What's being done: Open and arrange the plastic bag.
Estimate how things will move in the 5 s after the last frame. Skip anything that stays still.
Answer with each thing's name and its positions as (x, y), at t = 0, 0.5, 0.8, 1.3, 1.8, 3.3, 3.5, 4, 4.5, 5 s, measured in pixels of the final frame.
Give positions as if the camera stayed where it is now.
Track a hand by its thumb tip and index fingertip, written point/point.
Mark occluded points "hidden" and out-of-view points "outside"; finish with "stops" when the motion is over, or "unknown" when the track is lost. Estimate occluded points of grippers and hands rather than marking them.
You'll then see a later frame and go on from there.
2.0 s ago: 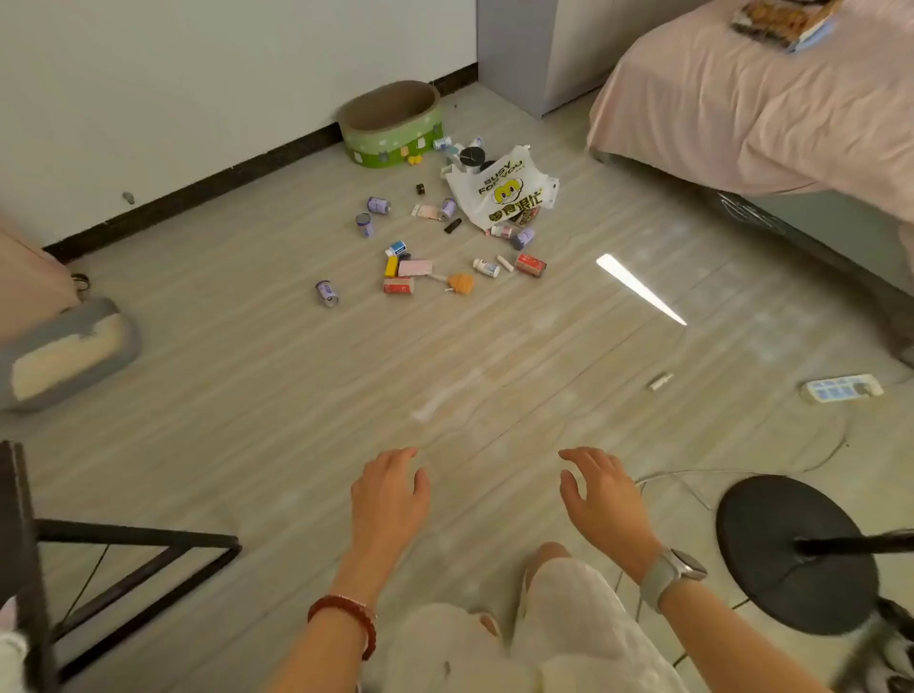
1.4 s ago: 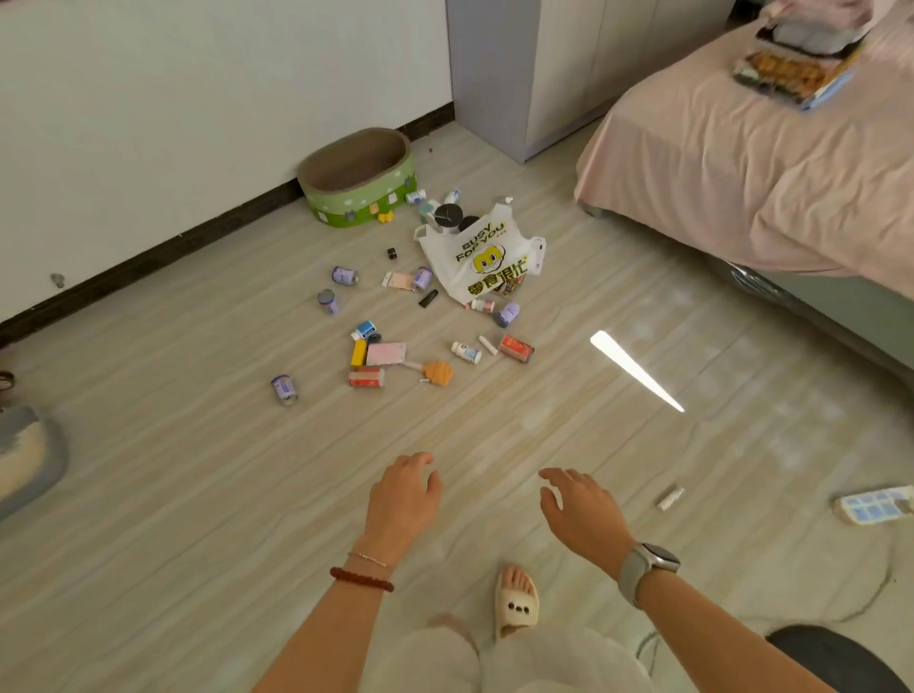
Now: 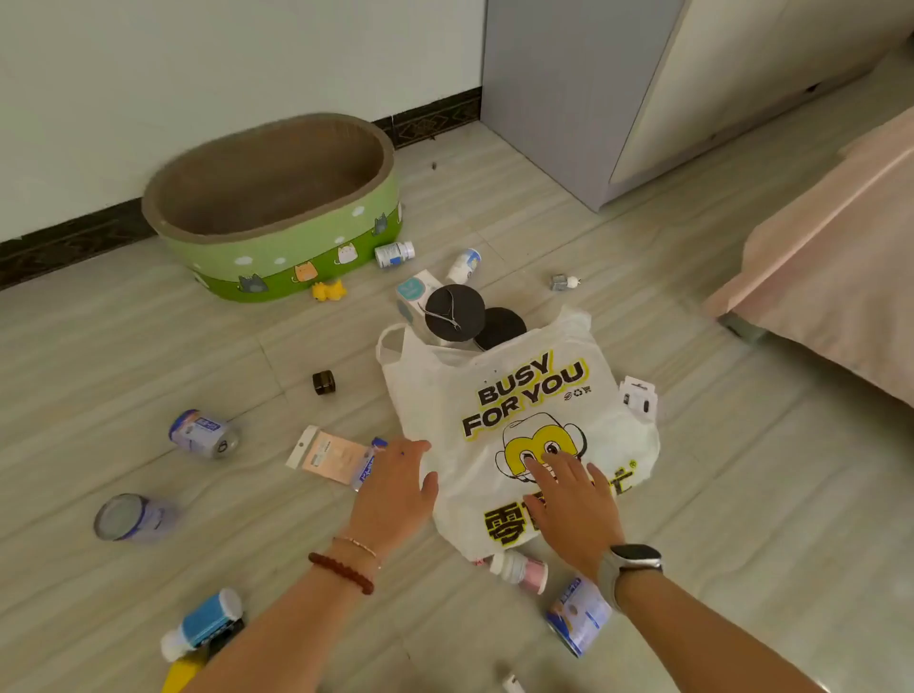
white printed plastic bag: (521, 429) (519, 450) (488, 516) outside hidden hidden hidden outside outside outside
left hand: (430, 469)/(428, 442) (441, 471)/(433, 481) (411, 489)/(392, 480) outside unknown
right hand: (525, 532)/(527, 486) (509, 475)/(504, 471) (480, 508)/(481, 514) outside unknown

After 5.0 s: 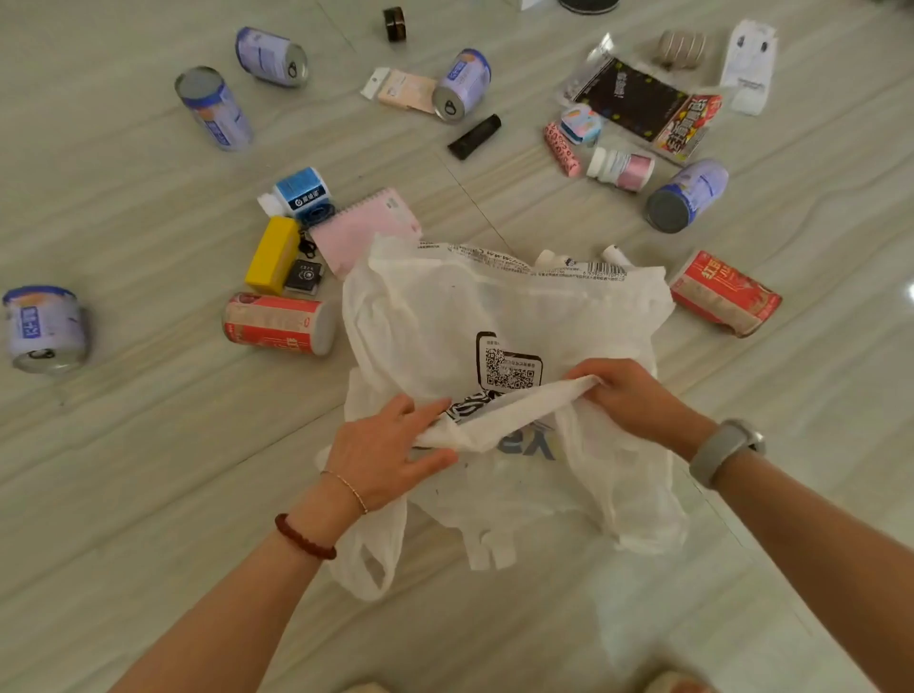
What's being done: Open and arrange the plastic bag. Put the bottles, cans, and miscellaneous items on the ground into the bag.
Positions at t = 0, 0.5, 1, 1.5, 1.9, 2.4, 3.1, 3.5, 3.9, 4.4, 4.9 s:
white printed plastic bag: (507, 400) (516, 414) (486, 432) (524, 495) (514, 463) (526, 436) (519, 437) (510, 417) (499, 420) (509, 406) (509, 406)
orange toy with white handle: (487, 292) (487, 292) (487, 292) (487, 292) (487, 292) (487, 292) (487, 292) (487, 292) (487, 292) (505, 289) (456, 248)
white bottle with pale blue label: (554, 261) (554, 261) (554, 261) (554, 261) (554, 261) (554, 261) (554, 261) (554, 261) (554, 261) (554, 286) (562, 292)
left hand: (461, 461)/(451, 391) (382, 359)/(409, 389) (474, 441)/(418, 358) (447, 414)/(434, 436) (426, 397)/(417, 430) (469, 437)/(475, 409) (468, 433)/(476, 379) (451, 456)/(456, 356) (446, 407)/(452, 374) (509, 296)/(500, 266) (483, 258)/(465, 215)
right hand: (580, 386)/(557, 386) (505, 434)/(495, 365) (564, 352)/(545, 345) (545, 377)/(543, 370) (564, 403)/(536, 357) (560, 400)/(509, 350) (564, 383)/(551, 373) (583, 419)/(556, 339) (572, 369)/(551, 351) (551, 299)/(545, 263) (535, 320)/(557, 244)

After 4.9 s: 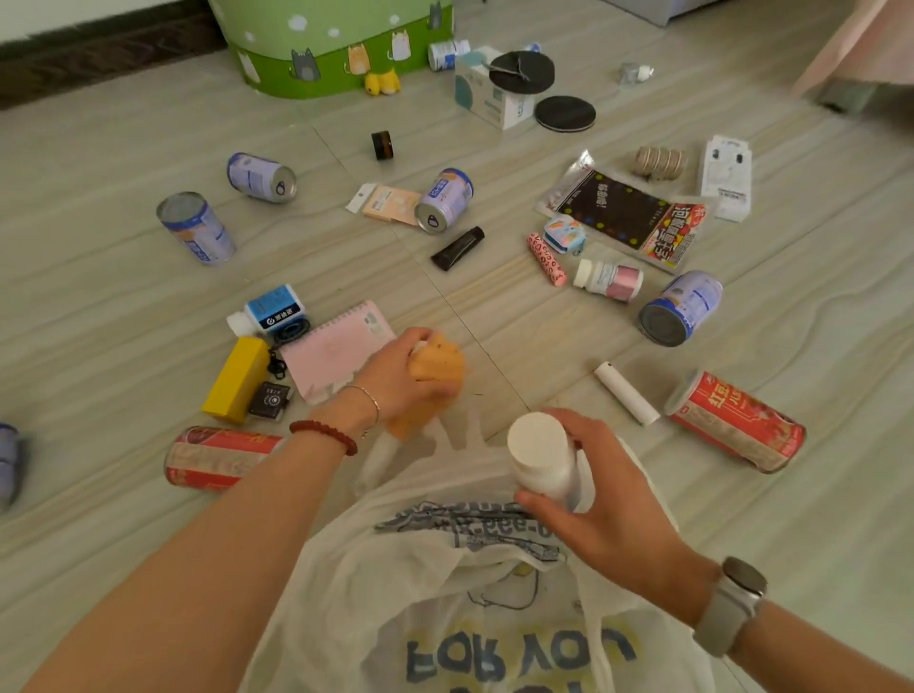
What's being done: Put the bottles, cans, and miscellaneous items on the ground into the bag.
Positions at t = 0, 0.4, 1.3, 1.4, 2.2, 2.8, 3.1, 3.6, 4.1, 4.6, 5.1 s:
white printed plastic bag: (478, 586) (478, 586) (487, 597) (481, 598) (481, 580) (481, 580) (481, 580) (481, 580) (481, 580) (476, 546) (448, 566)
orange toy with white handle: (428, 379) (351, 358) (422, 579) stops
white bottle with pale blue label: (544, 457) (553, 487) hidden hidden (546, 584) stops
red can: (737, 420) (737, 420) (737, 420) (737, 420) (733, 412) (696, 405) (696, 418) (515, 614) (543, 627) (557, 628) (557, 628)
small white tube: (627, 391) (627, 391) (627, 391) (627, 391) (627, 391) (619, 404) (574, 380) (459, 676) (446, 633) (437, 601) (437, 601)
left hand: (460, 387)/(442, 337) (373, 324)/(340, 300) (395, 531)/(371, 486) (384, 528)/(376, 519) (585, 478)/(570, 418) (624, 401)/(621, 380) (604, 392)/(591, 361) outside outside outside outside
right hand: (512, 495)/(533, 408) (530, 489)/(562, 394) (490, 660)/(439, 568) (489, 655)/(429, 570) (687, 444)/(716, 381) (682, 422)/(729, 398) (677, 429)/(725, 406) (476, 654)/(496, 501) (559, 691)/(524, 586) outside outside

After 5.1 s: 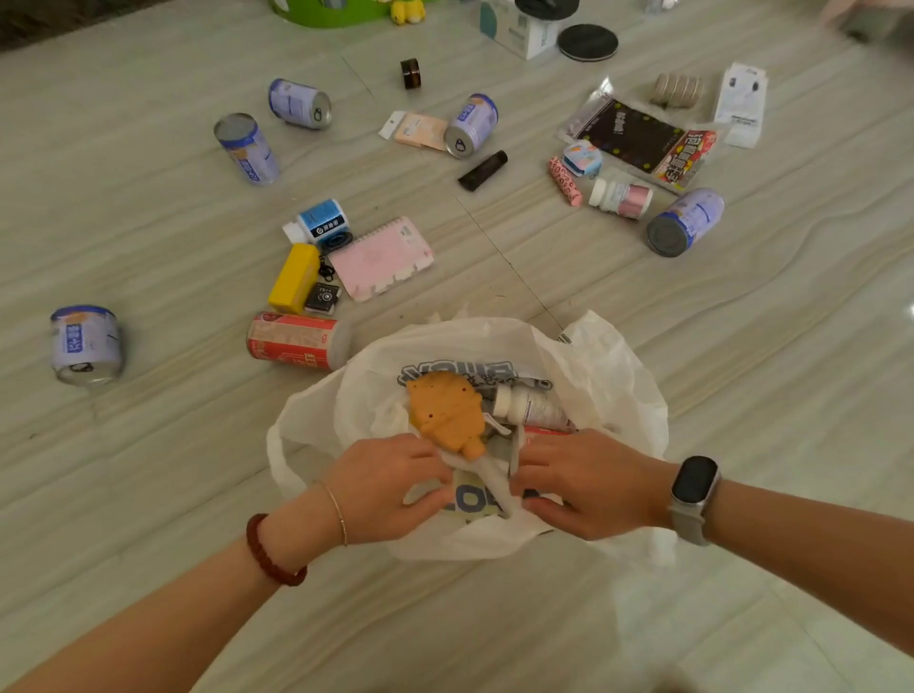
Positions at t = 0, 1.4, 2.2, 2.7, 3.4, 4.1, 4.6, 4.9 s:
white printed plastic bag: (471, 436) (484, 455) (484, 455) (484, 455) (501, 454) (487, 432) (466, 422) (470, 451)
red can: (297, 340) (310, 338) (358, 304) (438, 470) (419, 458) stops
pink spiral notebook: (380, 259) (402, 311) (479, 277) (522, 417) (490, 411) (467, 419) stops
left hand: (451, 488)/(449, 492) (324, 332)/(284, 311) (366, 262)/(336, 270) (465, 457)/(404, 441) (372, 384)/(363, 408) (349, 314)/(354, 348) (359, 324)/(318, 271) (361, 371)/(363, 357)
right hand: (519, 495)/(518, 493) (382, 298)/(393, 262) (483, 234)/(486, 211) (526, 386)/(519, 362) (488, 383)/(487, 321) (577, 355)/(587, 347) (481, 340)/(483, 277) (432, 351)/(444, 348)

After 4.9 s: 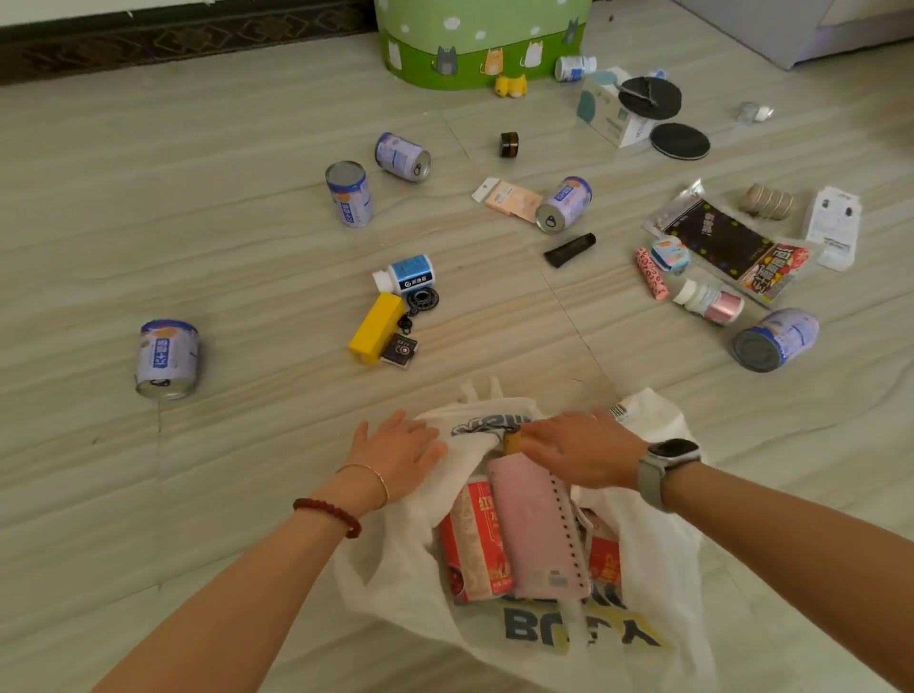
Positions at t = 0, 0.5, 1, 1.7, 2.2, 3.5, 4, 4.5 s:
white printed plastic bag: (528, 543) (475, 477) (475, 477) (475, 477) (475, 477) (523, 525) (541, 502) (613, 463)
yellow box: (377, 327) (377, 327) (377, 327) (476, 316) (528, 557) (523, 597) stops
black keychain with square tag: (400, 346) (400, 346) (396, 341) (563, 271) (605, 507) (629, 588) stops
left hand: (437, 443)/(436, 424) (311, 307)/(313, 300) (357, 321)/(340, 310) (456, 314)/(465, 296) (530, 551)/(545, 513) (619, 436)/(607, 433) (603, 408)/(581, 415) (636, 365)/(629, 321)
right hand: (519, 440)/(524, 432) (414, 312)/(414, 299) (390, 355)/(404, 326) (549, 277)/(564, 258) (579, 508)/(583, 473) (664, 546)/(664, 477) (699, 464)/(688, 467) (748, 342)/(768, 320)

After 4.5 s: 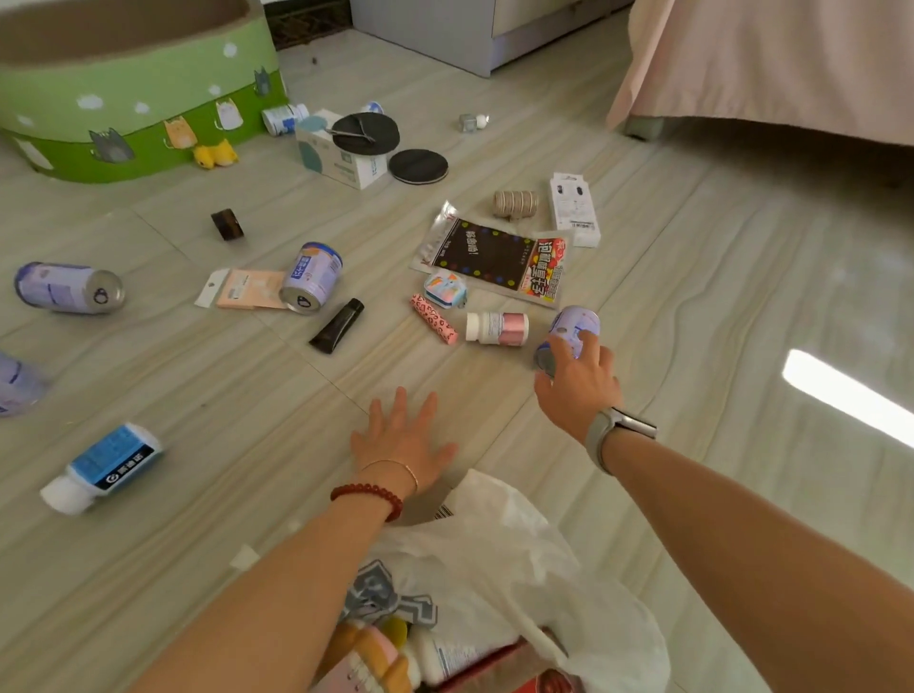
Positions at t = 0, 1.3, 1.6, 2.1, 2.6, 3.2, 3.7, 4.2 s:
white printed plastic bag: (478, 600) (478, 600) (478, 600) (478, 600) (478, 600) (478, 600) (422, 691) outside
white bottle with pink label: (497, 329) (490, 370) (441, 408) (369, 687) (388, 606) (401, 611) stops
lavender can: (568, 337) (576, 354) (518, 398) (455, 660) (472, 580) (483, 563) stops
left hand: (453, 440)/(430, 389) (487, 391)/(475, 349) (442, 433)/(427, 389) outside/(383, 612) (380, 659)/(395, 596) (370, 562)/(337, 472) (368, 532)/(354, 539) (312, 548)/(302, 487)
right hand: (545, 369)/(554, 336) (555, 400)/(559, 372) (506, 415)/(515, 385) outside/(442, 598) (503, 687)/(474, 649) (523, 591)/(515, 539) (523, 503)/(530, 506) (378, 590)/(395, 531)

